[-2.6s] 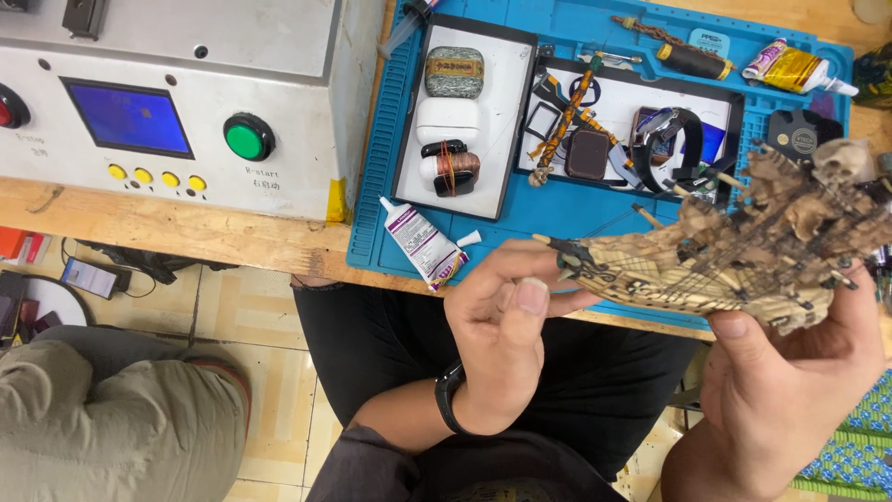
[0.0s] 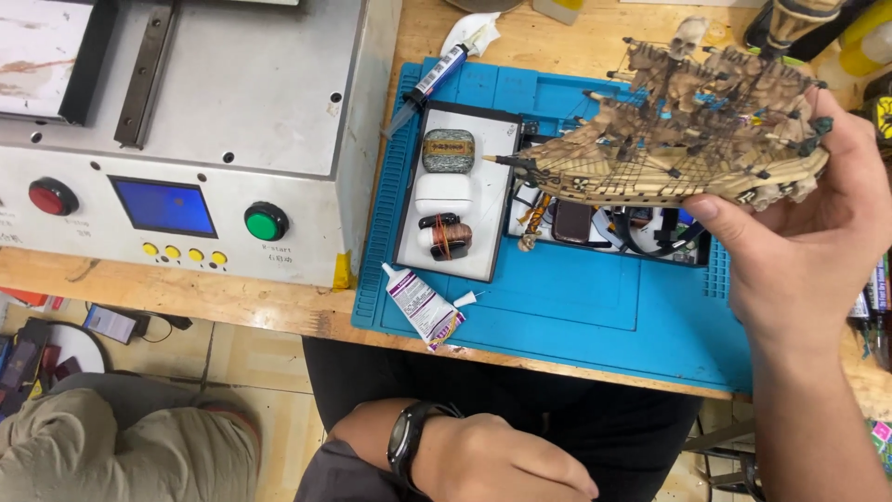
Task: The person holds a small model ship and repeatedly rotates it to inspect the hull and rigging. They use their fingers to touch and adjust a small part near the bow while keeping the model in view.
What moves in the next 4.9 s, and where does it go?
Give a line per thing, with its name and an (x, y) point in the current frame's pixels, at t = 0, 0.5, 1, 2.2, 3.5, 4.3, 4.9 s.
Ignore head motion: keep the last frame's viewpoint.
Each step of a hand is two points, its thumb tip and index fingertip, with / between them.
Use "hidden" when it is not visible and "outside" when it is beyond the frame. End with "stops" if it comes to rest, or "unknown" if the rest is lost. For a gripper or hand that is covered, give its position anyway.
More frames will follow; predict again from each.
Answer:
model pirate ship: (679, 146) (673, 148) (684, 145) (688, 155) (678, 158) (674, 193) (668, 220)
right hand: (690, 188)/(816, 96) (697, 193)/(813, 111) (706, 189)/(806, 107) (711, 204)/(813, 118) (696, 200)/(786, 115) (715, 249)/(778, 286) (734, 277)/(784, 312)

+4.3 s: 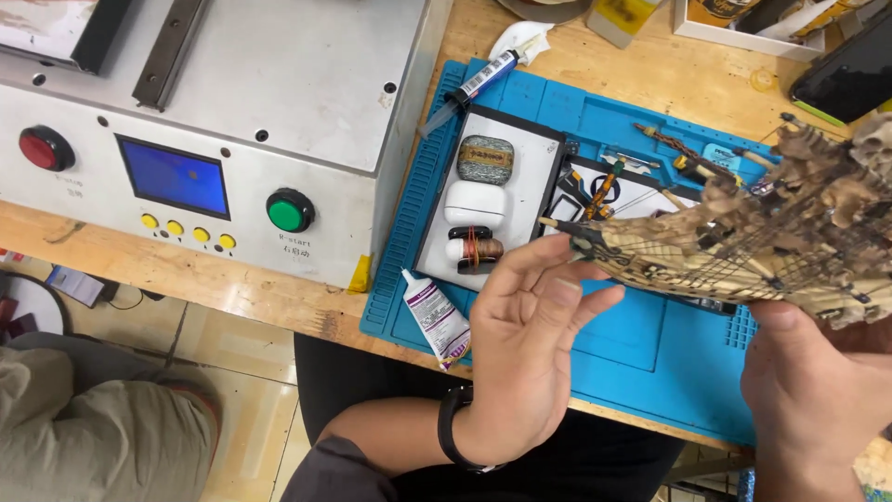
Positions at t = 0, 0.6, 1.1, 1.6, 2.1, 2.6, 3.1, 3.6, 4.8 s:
model pirate ship: (760, 244) (735, 269) (741, 280) (745, 290) (741, 287) (742, 290) stops
left hand: (566, 283)/(565, 240) (556, 287)/(553, 267) (557, 291)/(547, 272) (557, 289)/(543, 275) stops
right hand: (769, 304)/(843, 354) (774, 332)/(827, 376) (770, 338)/(811, 353) (802, 373)/(806, 407) (829, 355)/(808, 393) (840, 369)/(811, 402) (792, 367)/(801, 405) (802, 367)/(800, 398) (809, 372)/(803, 410)

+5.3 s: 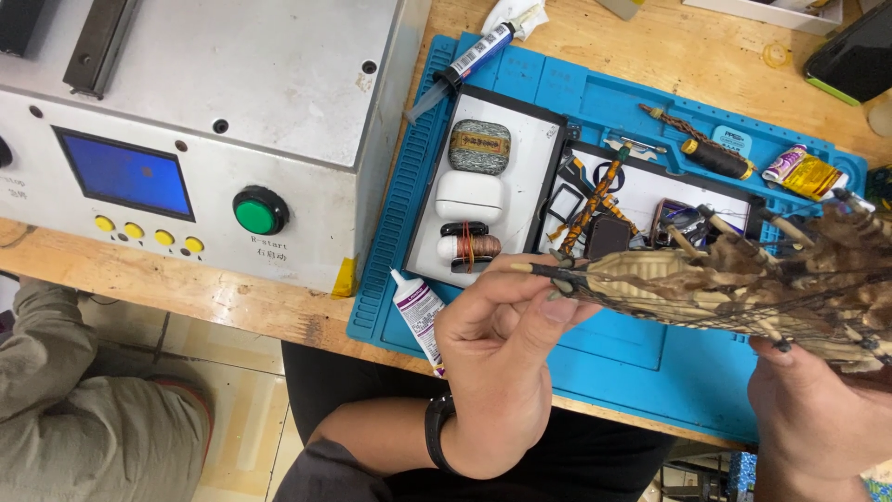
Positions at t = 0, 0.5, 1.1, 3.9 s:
right hand: (800, 351)/(810, 393) (834, 354)/(813, 397) (810, 361)/(806, 398) (792, 362)/(805, 369)

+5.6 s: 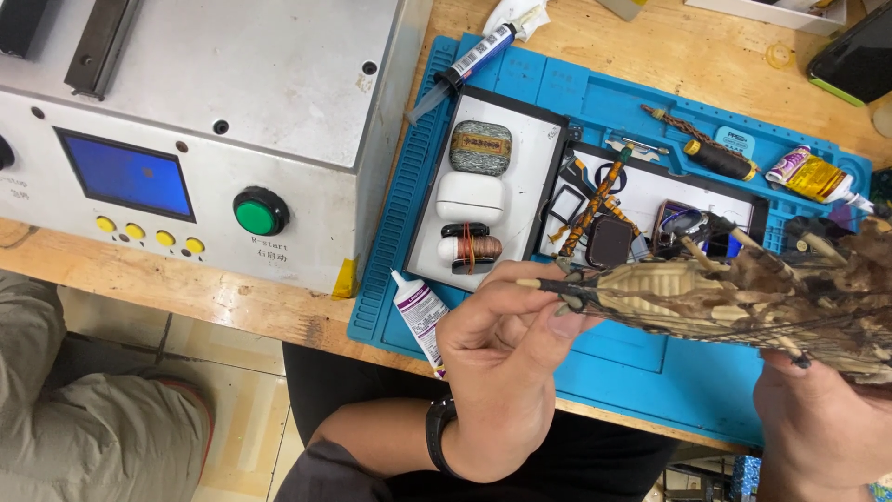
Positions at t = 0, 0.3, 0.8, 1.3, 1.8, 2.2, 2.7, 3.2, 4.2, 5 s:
model pirate ship: (760, 300) (764, 294) (777, 213) (880, 239) (815, 222) outside outside outside (771, 281) (741, 276)
left hand: (572, 317)/(554, 304) (581, 319)/(567, 292) (633, 344)/(624, 278) (667, 369)/(643, 285) (663, 375)/(645, 299) (718, 415)/(698, 319) outside outside/(717, 490) (551, 346)/(547, 320) (543, 346)/(536, 325)
right hand: (797, 370)/(808, 377) (791, 340)/(815, 391) (785, 273)/outside (848, 299)/outside (820, 287)/outside (880, 241)/outside outside outside (742, 318)/outside (728, 313)/(803, 393)

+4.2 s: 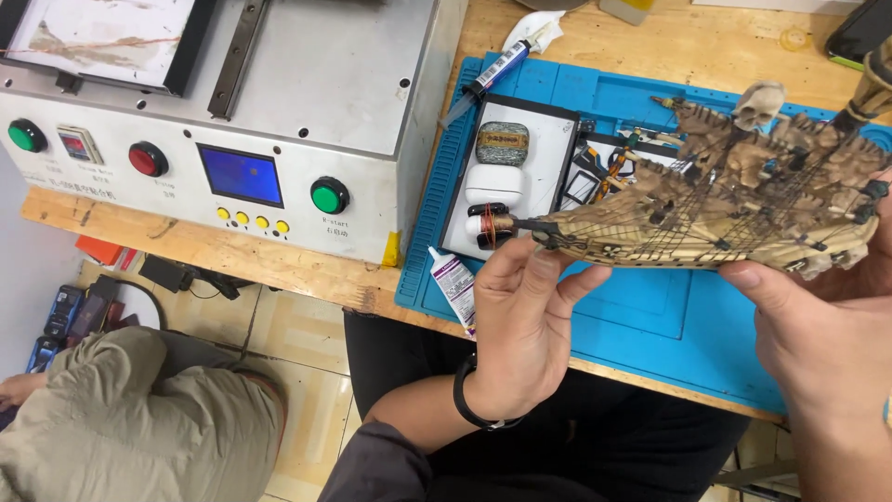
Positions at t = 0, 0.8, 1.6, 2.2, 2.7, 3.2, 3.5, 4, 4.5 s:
model pirate ship: (732, 202) (722, 211) stops
right hand: (736, 255)/(879, 185) (739, 264)/(812, 329) (739, 264)/(815, 331) (735, 263)/(812, 335) (739, 271)/(784, 332) (735, 269)/(795, 335) (737, 260)/(817, 289) (738, 264)/(817, 294) (733, 264)/(827, 290)

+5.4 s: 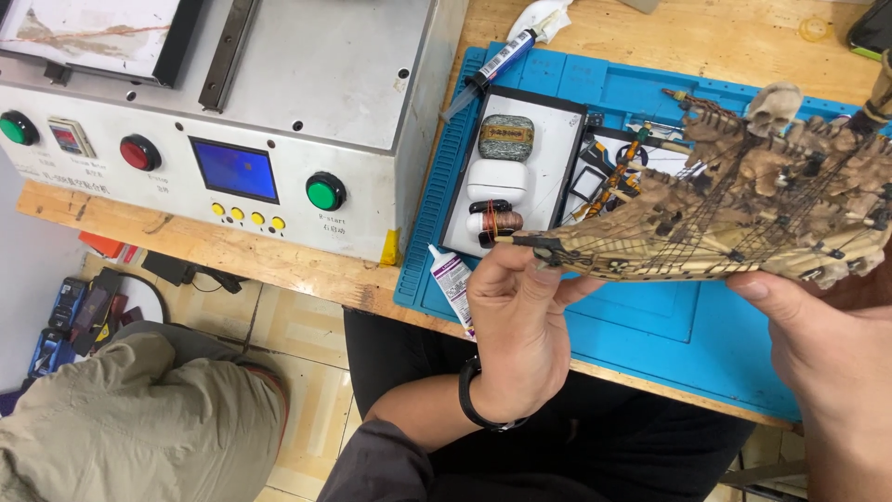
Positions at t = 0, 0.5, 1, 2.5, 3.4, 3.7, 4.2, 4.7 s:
left hand: (545, 267)/(539, 258) (547, 268)/(541, 259) (539, 265)/(537, 244) (564, 281)/(532, 286) (551, 284)/(535, 288) stops
right hand: (750, 268)/(842, 310) (747, 260)/(849, 244) (757, 260)/(864, 251) (749, 269)/(886, 206) (755, 270)/(879, 209) (759, 284)/(832, 338) (750, 271)/(891, 201) (753, 281)/(848, 300)

